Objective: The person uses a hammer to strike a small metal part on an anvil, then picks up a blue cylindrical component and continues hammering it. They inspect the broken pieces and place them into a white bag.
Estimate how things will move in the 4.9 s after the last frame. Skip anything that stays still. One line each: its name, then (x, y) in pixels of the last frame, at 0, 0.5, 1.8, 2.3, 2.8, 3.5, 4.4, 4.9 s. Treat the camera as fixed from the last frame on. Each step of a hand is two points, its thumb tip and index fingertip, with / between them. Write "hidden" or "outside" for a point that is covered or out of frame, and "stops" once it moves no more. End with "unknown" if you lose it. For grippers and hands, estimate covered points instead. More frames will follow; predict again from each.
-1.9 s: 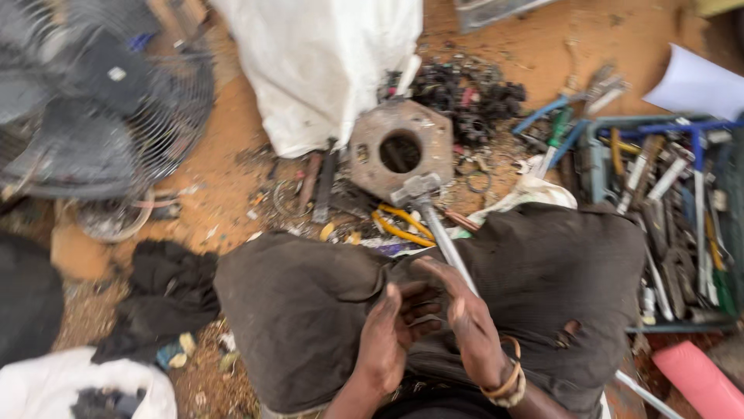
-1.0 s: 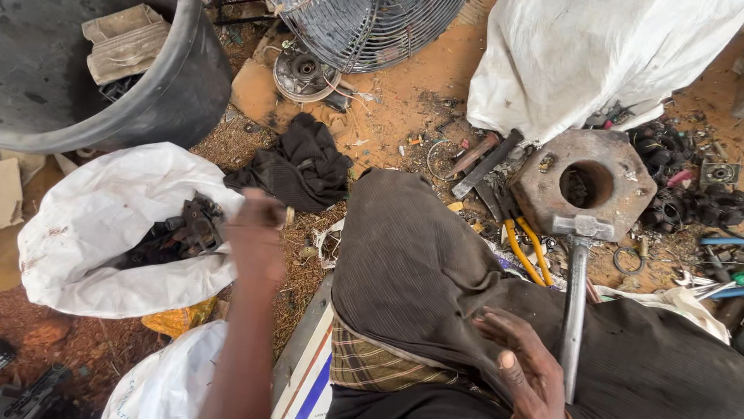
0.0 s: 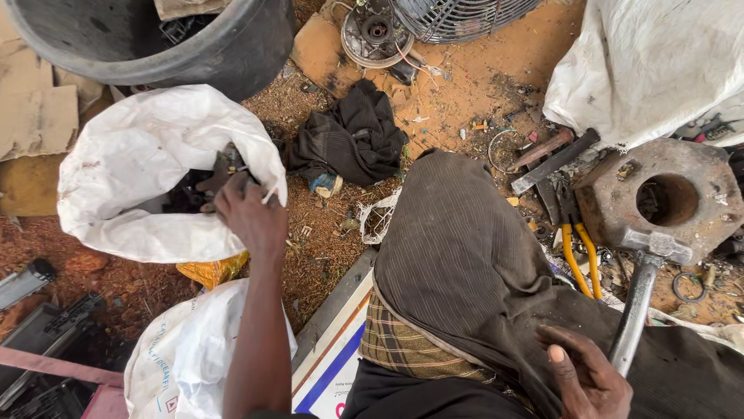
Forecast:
steel hammer: (638, 297) (638, 297) (638, 297) (638, 297) (631, 301) (668, 234) (644, 236) (647, 240)
blue cylindrical gas regulator: (322, 183) (322, 183) (621, 246) (577, 162) (587, 183) (592, 182) stops
dark crumpled cloth: (349, 137) (366, 118) (354, 85) stops
cream plastic collar: (336, 184) (336, 184) (637, 273) (596, 175) (603, 194) (615, 192) hidden hidden
left hand: (269, 196)/(264, 192) (331, 120)/(333, 112) (621, 278)/(671, 206) (607, 152)/(585, 156) (585, 151)/(576, 179) (582, 156)/(572, 162) (582, 161)/(573, 168) (580, 163)/(571, 170)
right hand: (557, 347)/(553, 333) (551, 357)/(550, 344) (612, 261)/(640, 244) (636, 272)/(696, 256) (619, 312)/(608, 304) (634, 263)/(637, 266) (630, 276)/(646, 284) (639, 275)/(647, 294)

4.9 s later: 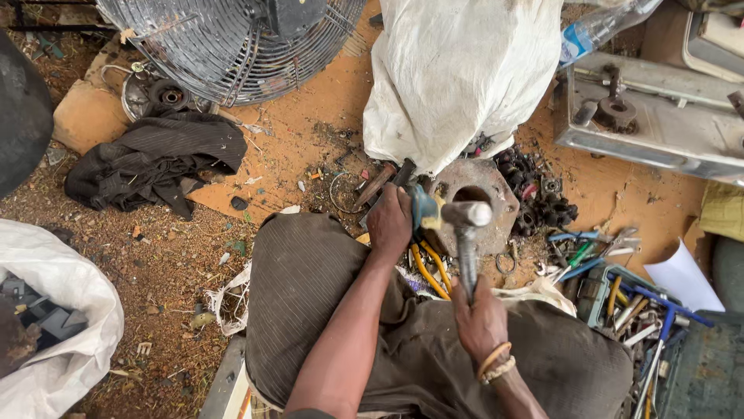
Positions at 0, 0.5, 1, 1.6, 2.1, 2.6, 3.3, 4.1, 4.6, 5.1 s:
steel hammer: (466, 247) (466, 243) (468, 246) (526, 240) (535, 242) (495, 287) (513, 274) stops
blue cylindrical gas regulator: (420, 207) (420, 206) (418, 209) (417, 210) (416, 210) (413, 209) (395, 202) (395, 201) (425, 221) (439, 223)
cream plastic collar: hidden hidden hidden (435, 213) (436, 212) (430, 215) (411, 205) (415, 210) hidden hidden
left hand: (405, 190)/(401, 197) (402, 192)/(398, 192) (403, 191)/(397, 196) (399, 191)/(392, 196) (396, 191)/(391, 196) (404, 188)/(386, 191) (391, 184)/(378, 180) (400, 187)/(387, 180) (440, 218)/(431, 202) (452, 232)/(432, 220)
right hand: (469, 277)/(479, 288) (459, 278)/(467, 291) (458, 281)/(469, 289) (495, 288)/(503, 296) (503, 284)/(508, 295) (490, 297)/(480, 308) (473, 247)/(472, 239) (490, 222)/(497, 190) (444, 234)/(437, 229) (444, 214)/(435, 208)

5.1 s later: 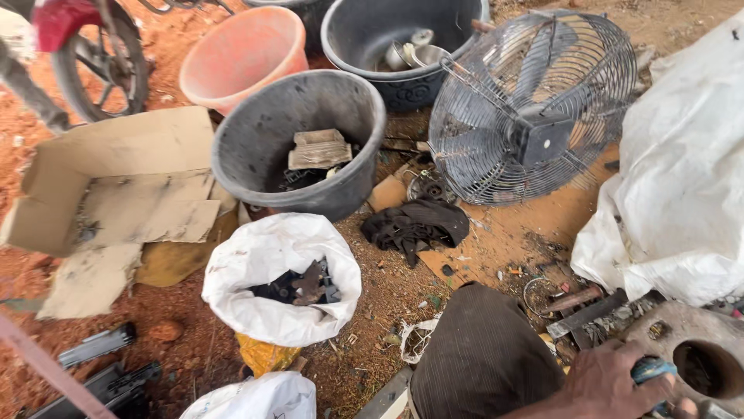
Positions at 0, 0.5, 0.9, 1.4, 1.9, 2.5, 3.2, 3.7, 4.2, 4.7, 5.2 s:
blue cylindrical gas regulator: (653, 375) (677, 397) (700, 405) (685, 389) (667, 387) (630, 372) (553, 327) stops
thin metal ring: hidden hidden hidden hidden outside outside (667, 410) (652, 414) (451, 341) (325, 295) (325, 295)
left hand: (665, 381)/(641, 360) outside/(685, 390) outside/(725, 416) (692, 418)/(697, 402) (689, 384)/(674, 361) (610, 333)/(633, 350) outside outside/(655, 414) (327, 284)/(315, 269) outside/(634, 409) outside/(655, 388)
right hand: (668, 375)/(656, 365) (674, 375)/(657, 362) (665, 387)/(649, 374) (646, 369)/(631, 356) outside/(680, 411) outside/(661, 408) outside/(661, 402) outside/(658, 409) outside/(647, 404) outside/(647, 408) outside/(657, 405)

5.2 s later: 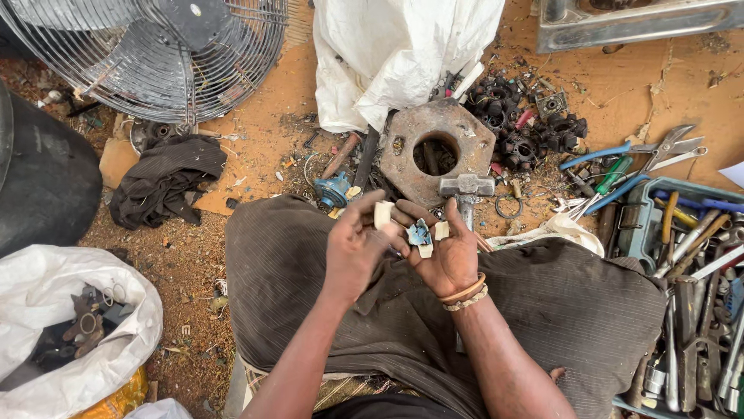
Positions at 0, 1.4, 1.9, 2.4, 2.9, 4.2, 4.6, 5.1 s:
cream plastic collar: (382, 215) (433, 249) (57, 322) (48, 349) stops
small blue broken metal pieces: (418, 234) hidden (429, 219) (408, 228) (412, 228) (347, 246) (401, 237) (404, 241)
left hand: (387, 228)/(382, 197) (429, 252)/(429, 235) (74, 313)/(35, 317) (324, 249)/(312, 237) (395, 245)/(401, 222) (343, 222)/(360, 237) (405, 225)/(395, 227) (392, 243)/(392, 244)
right hand: (455, 199)/(402, 205) (461, 197)/(432, 204) (439, 177)/(411, 192) (459, 196)/(396, 198) (465, 201)/(397, 205) (457, 206)/(389, 210) (459, 208)/(391, 217) (468, 205)/(388, 205)

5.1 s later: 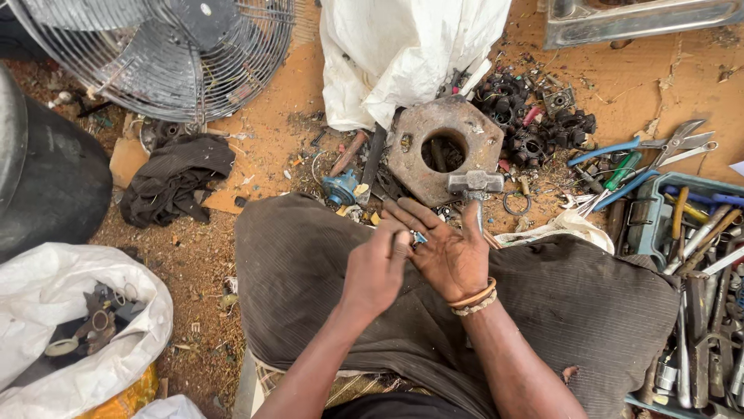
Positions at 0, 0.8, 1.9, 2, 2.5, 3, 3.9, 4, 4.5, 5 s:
blue cylindrical gas regulator: (342, 187) (342, 187) (342, 187) (342, 187) (342, 187) (342, 187) (342, 156) (340, 149) (379, 174) (388, 178)
small blue broken metal pieces: (415, 237) (350, 278) hidden hidden hidden hidden hidden hidden hidden hidden
left hand: (403, 239)/(403, 241) (344, 250)/(360, 263) (238, 261)/(229, 253) (248, 267)/(242, 259) (223, 285)/(214, 277) (362, 255)/(358, 241) (362, 173)/(339, 154) (353, 158)/(335, 141) (399, 200)/(381, 145) (404, 205)/(395, 162)
right hand: (480, 200)/(399, 201) (458, 191)/(413, 204) (472, 193)/(430, 204) (433, 183)/(395, 191) (336, 239)/(321, 229) (551, 211)/(521, 209) (529, 212)/(523, 208) (515, 215)/(511, 208) (401, 180)/(416, 170) (417, 182)/(420, 170)

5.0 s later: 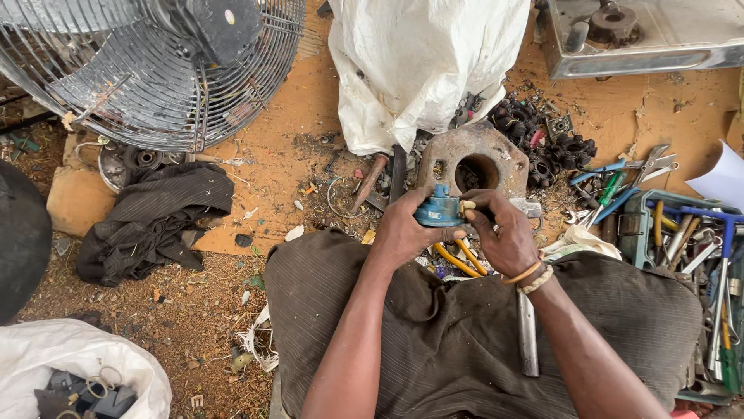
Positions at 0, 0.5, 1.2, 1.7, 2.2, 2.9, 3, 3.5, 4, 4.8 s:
steel hammer: (525, 314) (525, 314) (521, 268) (496, 223) (464, 204) (517, 255) (527, 277) (527, 277) (527, 277) (521, 256)
blue cylindrical gas regulator: (439, 209) (423, 198) (408, 192) (412, 190) (412, 188) (427, 192) (437, 197) (437, 203) (445, 191) (409, 194)
left hand: (465, 238)/(437, 191) (438, 218)/(419, 178) (421, 217)/(404, 172) (420, 215)/(412, 169) (419, 209)/(411, 167) (444, 215)/(421, 171) (447, 220)/(429, 175) (451, 228)/(433, 180) (443, 215)/(435, 169) (414, 183)/(408, 178)
right hand: (468, 212)/(470, 200) (483, 224)/(501, 196) (501, 262)/(499, 261) (491, 258)/(496, 235) (472, 249)/(494, 210) (503, 243)/(518, 217) (481, 223)/(492, 200) (466, 204)/(475, 216) (473, 212)/(474, 213) (498, 226)/(511, 213)

